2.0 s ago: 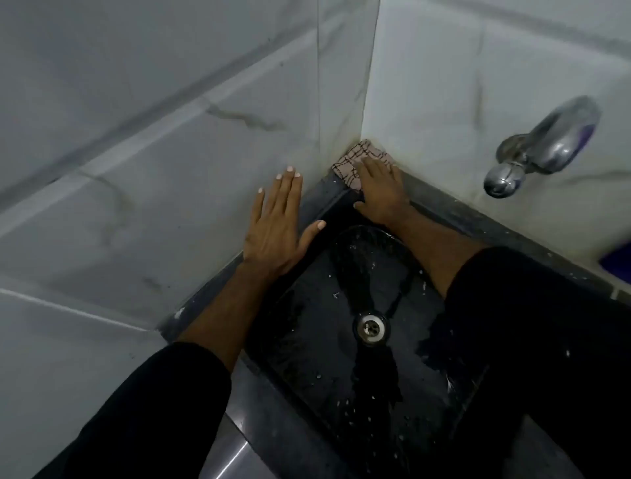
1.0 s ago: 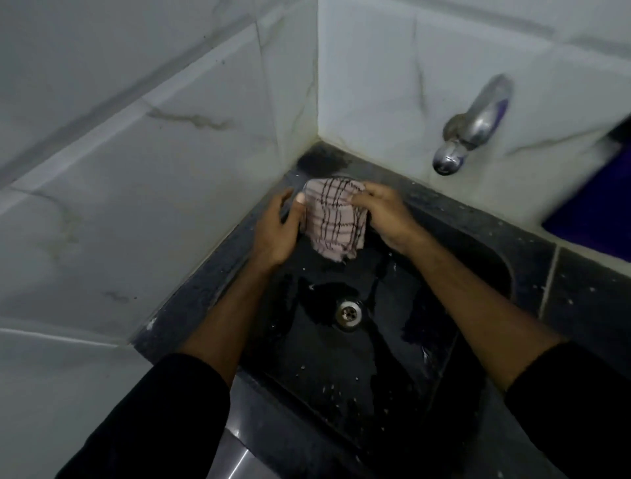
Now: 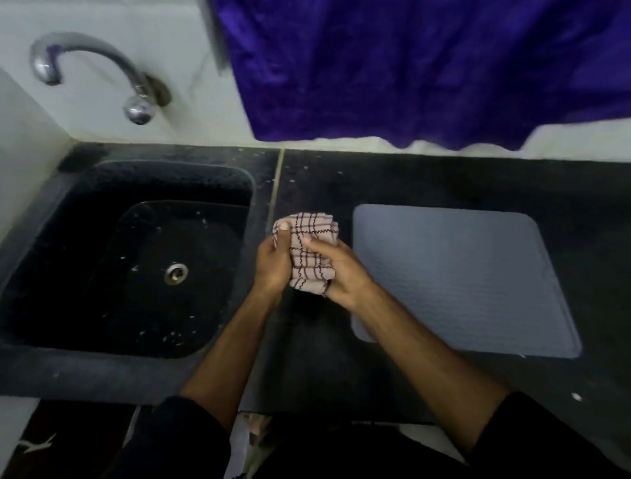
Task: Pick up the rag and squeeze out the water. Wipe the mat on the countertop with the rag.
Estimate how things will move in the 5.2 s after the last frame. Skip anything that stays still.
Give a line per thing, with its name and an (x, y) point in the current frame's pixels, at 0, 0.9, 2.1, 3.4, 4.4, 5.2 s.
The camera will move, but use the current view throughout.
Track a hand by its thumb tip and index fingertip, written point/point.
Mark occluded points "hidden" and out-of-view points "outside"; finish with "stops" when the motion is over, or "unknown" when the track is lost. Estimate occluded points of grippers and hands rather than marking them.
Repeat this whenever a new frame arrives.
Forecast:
pink checkered rag: (309, 252) (537, 286) (478, 243) (488, 233) (464, 219) (511, 225)
left hand: (285, 223)/(303, 231) (452, 337)/(440, 292) (446, 313)/(455, 246) stops
right hand: (302, 243)/(296, 236) (530, 281)/(537, 272) (487, 257)/(475, 234) (488, 236)/(484, 219) (469, 223)/(459, 207) (513, 224)/(514, 221)

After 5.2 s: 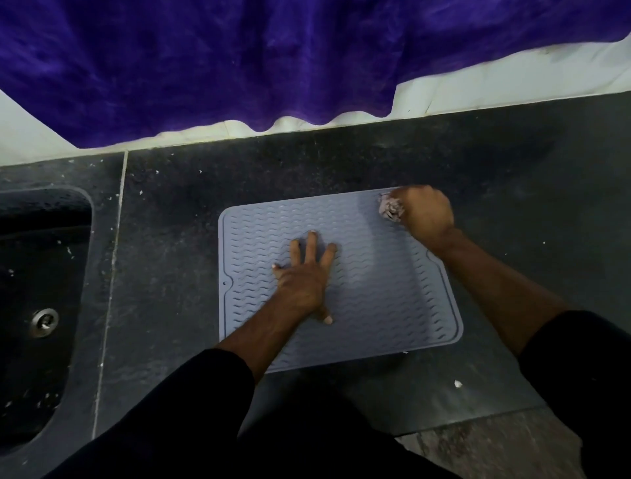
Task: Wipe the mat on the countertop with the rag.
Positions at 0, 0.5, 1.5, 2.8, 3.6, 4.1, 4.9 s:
pink checkered rag: (392, 206) (375, 219) (351, 217) (281, 219) (247, 238) (236, 241) (255, 227)
left hand: (327, 322)/(333, 243) (326, 323)/(333, 243) (326, 323)/(332, 243) (326, 323)/(326, 246) (285, 324)/(284, 256) stops
right hand: (392, 206)/(396, 201) (377, 214)/(379, 211) (357, 219)/(356, 209) (286, 221)/(277, 207) (251, 238)/(243, 224) (243, 237)/(238, 226) (266, 220)/(260, 212)

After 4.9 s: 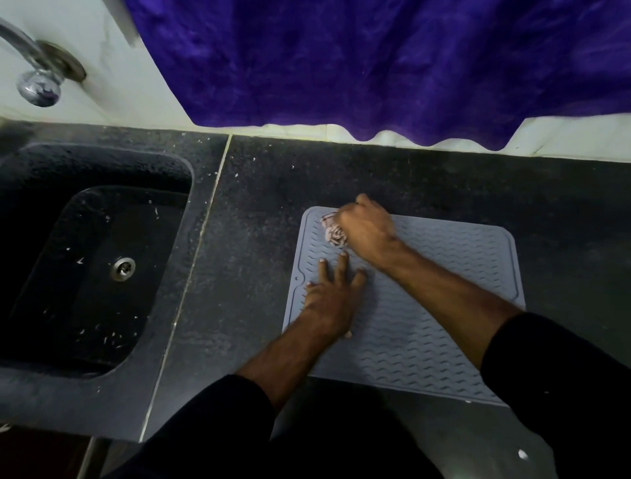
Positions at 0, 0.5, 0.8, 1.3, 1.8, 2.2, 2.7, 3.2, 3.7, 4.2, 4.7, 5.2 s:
pink checkered rag: (335, 231) (345, 235) (347, 231) (338, 265) (340, 269) (339, 269) (356, 265) (369, 268) (385, 267) (411, 259) (450, 262) (473, 266)
left hand: (344, 333)/(359, 265) (344, 332)/(362, 264) (343, 331)/(355, 266) (340, 323)/(349, 279) (342, 325)/(349, 284) (344, 325)/(349, 285) (342, 319)/(350, 276) (342, 320)/(353, 276) stops
right hand: (349, 227)/(343, 217) (358, 233)/(348, 219) (358, 237)/(352, 215) (339, 265)/(339, 252) (345, 273)/(338, 257) (346, 274)/(335, 256) (365, 274)/(354, 251) (376, 273)/(367, 252) (393, 274)/(383, 252) (416, 266)/(416, 249) (447, 265)/(453, 259) (469, 263)/(478, 266)

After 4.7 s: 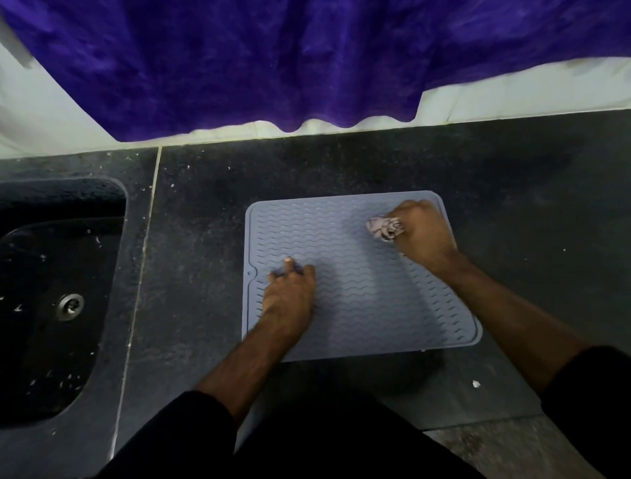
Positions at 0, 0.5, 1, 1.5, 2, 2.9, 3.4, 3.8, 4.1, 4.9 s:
pink checkered rag: (386, 228) (407, 228) (424, 232) (425, 225) (407, 250) (385, 267) (380, 263) (418, 253) (405, 261) (359, 255)
left hand: (300, 306)/(304, 263) (298, 307)/(305, 264) (303, 312)/(305, 264) (305, 312)/(304, 264) (306, 313)/(304, 264) (304, 311)/(303, 264) (304, 311)/(303, 263) (304, 311)/(303, 265) (304, 312)/(301, 266) (305, 313)/(308, 275)
right hand: (384, 232)/(389, 225) (403, 225)/(412, 227) (422, 231)/(431, 231) (420, 226)/(433, 220) (410, 251)/(414, 240) (393, 275)/(389, 254) (387, 270)/(385, 250) (422, 261)/(423, 245) (410, 269)/(408, 248) (363, 258)/(362, 244)

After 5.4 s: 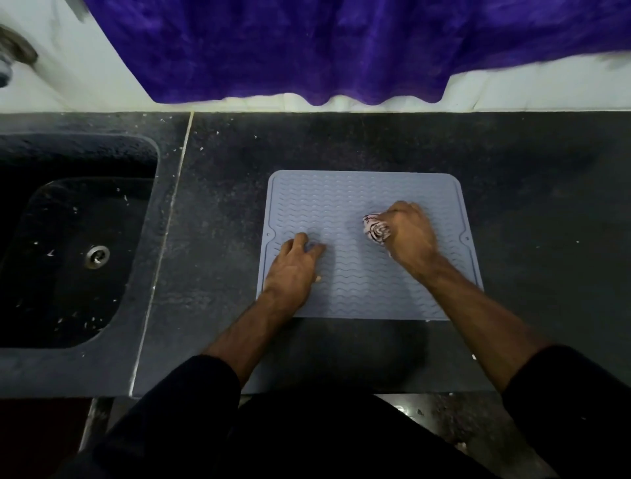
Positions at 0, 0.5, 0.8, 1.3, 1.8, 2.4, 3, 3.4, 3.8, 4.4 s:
pink checkered rag: (377, 228) (368, 232) (303, 218) (298, 224) (312, 229) (302, 228) (288, 231) (344, 240) (343, 247) (384, 241)
left hand: (316, 272)/(321, 239) (316, 277)/(319, 243) (312, 273)/(316, 244) (308, 284)/(319, 248) (306, 284)/(320, 248) (305, 280)/(318, 248) (308, 281)/(318, 247) (302, 288)/(318, 247) (299, 288)/(318, 247) (299, 291)/(319, 248)
right hand: (382, 231)/(382, 220) (367, 232)/(370, 218) (301, 222)/(307, 206) (293, 226)/(297, 218) (307, 234)/(315, 222) (304, 231)/(295, 219) (288, 237)/(291, 228) (341, 244)/(357, 248) (344, 253)/(346, 235) (387, 243)/(391, 230)

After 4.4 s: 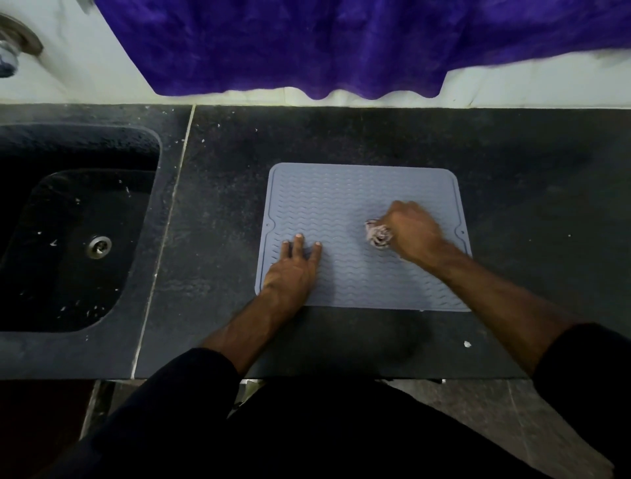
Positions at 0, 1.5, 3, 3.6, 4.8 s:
pink checkered rag: (380, 233) (409, 241) (394, 255) (409, 248) (420, 250)
left hand: (296, 280)/(316, 239) (346, 282)/(346, 237) (343, 279)/(356, 246) (343, 277)/(355, 245) (342, 277)/(345, 250)
right hand: (382, 234)/(386, 222) (414, 248)/(409, 228) (401, 260)/(398, 240) (415, 255)/(416, 239) (428, 258)/(429, 240)

